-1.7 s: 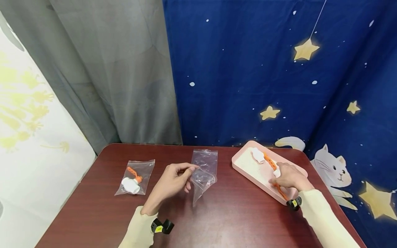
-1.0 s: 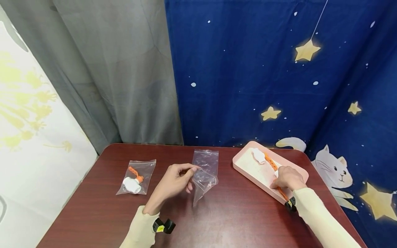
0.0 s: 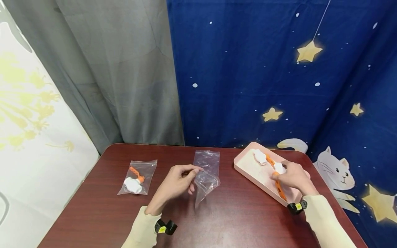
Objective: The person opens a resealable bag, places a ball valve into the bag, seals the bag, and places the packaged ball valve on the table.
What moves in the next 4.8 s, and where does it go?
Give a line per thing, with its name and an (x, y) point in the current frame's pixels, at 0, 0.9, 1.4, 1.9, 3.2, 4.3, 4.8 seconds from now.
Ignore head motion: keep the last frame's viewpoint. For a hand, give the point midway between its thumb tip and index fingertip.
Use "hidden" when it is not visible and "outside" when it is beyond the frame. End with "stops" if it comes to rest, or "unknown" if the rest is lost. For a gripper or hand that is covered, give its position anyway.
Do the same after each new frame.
clear resealable bag: (204, 185) (207, 187) (207, 187) (207, 188) (206, 191) (203, 194) (199, 195)
white ball valve with orange handle: (279, 172) (263, 163) (252, 162) (243, 161) (214, 176) (211, 183) (210, 184)
right hand: (274, 171) (258, 161) (250, 160) (240, 160) (210, 178) (206, 184) (205, 185)

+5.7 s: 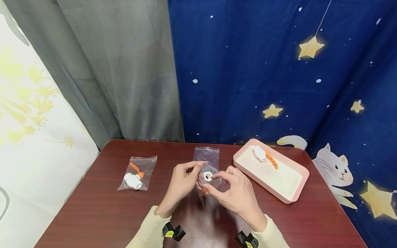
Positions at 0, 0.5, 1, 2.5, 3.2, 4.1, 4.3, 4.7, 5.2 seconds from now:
clear resealable bag: (207, 189) (208, 185) (212, 192) (212, 180) (212, 181) (208, 188) (207, 191) stops
white ball valve with orange handle: (207, 182) (206, 180) (210, 188) (209, 182) (209, 183) (205, 188) (208, 191) stops
left hand: (201, 164) (199, 164) (203, 176) (200, 167) (197, 168) (205, 173) (208, 176) stops
right hand: (205, 185) (207, 186) (211, 183) (227, 169) (226, 170) (213, 174) (209, 177) (209, 179) (212, 179)

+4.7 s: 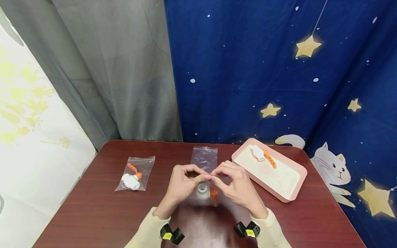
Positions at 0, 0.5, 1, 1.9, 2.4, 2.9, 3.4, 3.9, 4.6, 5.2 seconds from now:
clear resealable bag: (205, 192) (206, 192) (209, 191) (207, 189) (207, 187) (207, 187) (205, 185) (205, 182) (205, 181) (205, 187)
white ball valve with orange handle: (206, 192) (206, 193) (209, 192) (205, 190) (203, 189) (202, 188) (201, 186) (200, 185) (201, 184) (205, 189)
left hand: (206, 177) (206, 176) (209, 179) (204, 175) (202, 172) (200, 171) (197, 169) (195, 167) (198, 167) (205, 171)
right hand: (207, 178) (210, 179) (210, 179) (213, 178) (215, 176) (216, 176) (219, 175) (223, 174) (223, 173) (205, 175)

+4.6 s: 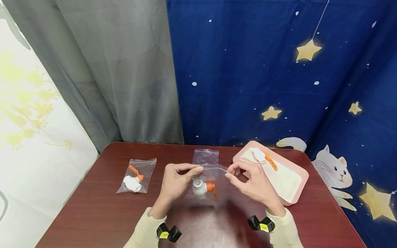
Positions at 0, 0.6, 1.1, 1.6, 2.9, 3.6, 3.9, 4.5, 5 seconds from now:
white ball valve with orange handle: (203, 187) (207, 192) (208, 193) (204, 192) (200, 187) (204, 188) (208, 186) (211, 187) (209, 189)
left hand: (199, 169) (206, 174) (208, 175) (204, 173) (196, 168) (197, 168) (197, 166) (204, 178) (201, 177)
right hand: (224, 176) (207, 178) (207, 178) (206, 177) (222, 177) (213, 175) (213, 170) (216, 166) (216, 163)

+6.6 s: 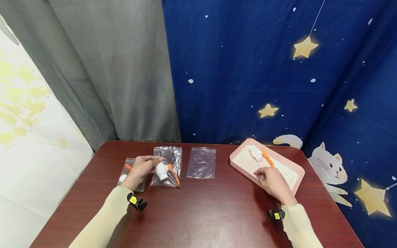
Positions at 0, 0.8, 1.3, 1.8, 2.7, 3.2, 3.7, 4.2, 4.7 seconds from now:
clear resealable bag: (167, 167) (165, 174) stops
white ball valve with orange handle: (165, 170) (163, 176) stops
clear resealable bag: (202, 163) (202, 163) (202, 163) (202, 163) (202, 163) (202, 164) (203, 167) (203, 176) (204, 184)
left hand: (157, 159) (158, 167) (154, 168) (158, 161) (198, 166) (204, 172) (204, 176) (204, 187) (206, 194)

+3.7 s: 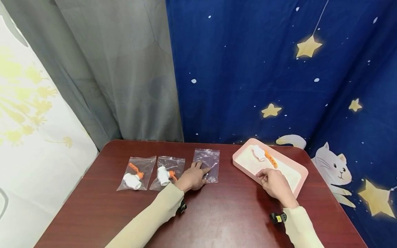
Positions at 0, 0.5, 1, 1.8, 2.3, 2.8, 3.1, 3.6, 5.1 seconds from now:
clear resealable bag: (205, 166) (205, 176) (207, 183) (206, 183) (206, 183) (205, 184) (204, 184) (205, 180) (212, 175)
left hand: (206, 176) (207, 187) (208, 193) (197, 163) (197, 169) (192, 166) (192, 167) (196, 162) (205, 157)
right hand: (258, 179) (257, 179) (258, 179) (257, 179) (258, 180) (258, 179) (257, 179) (258, 180) (239, 163)

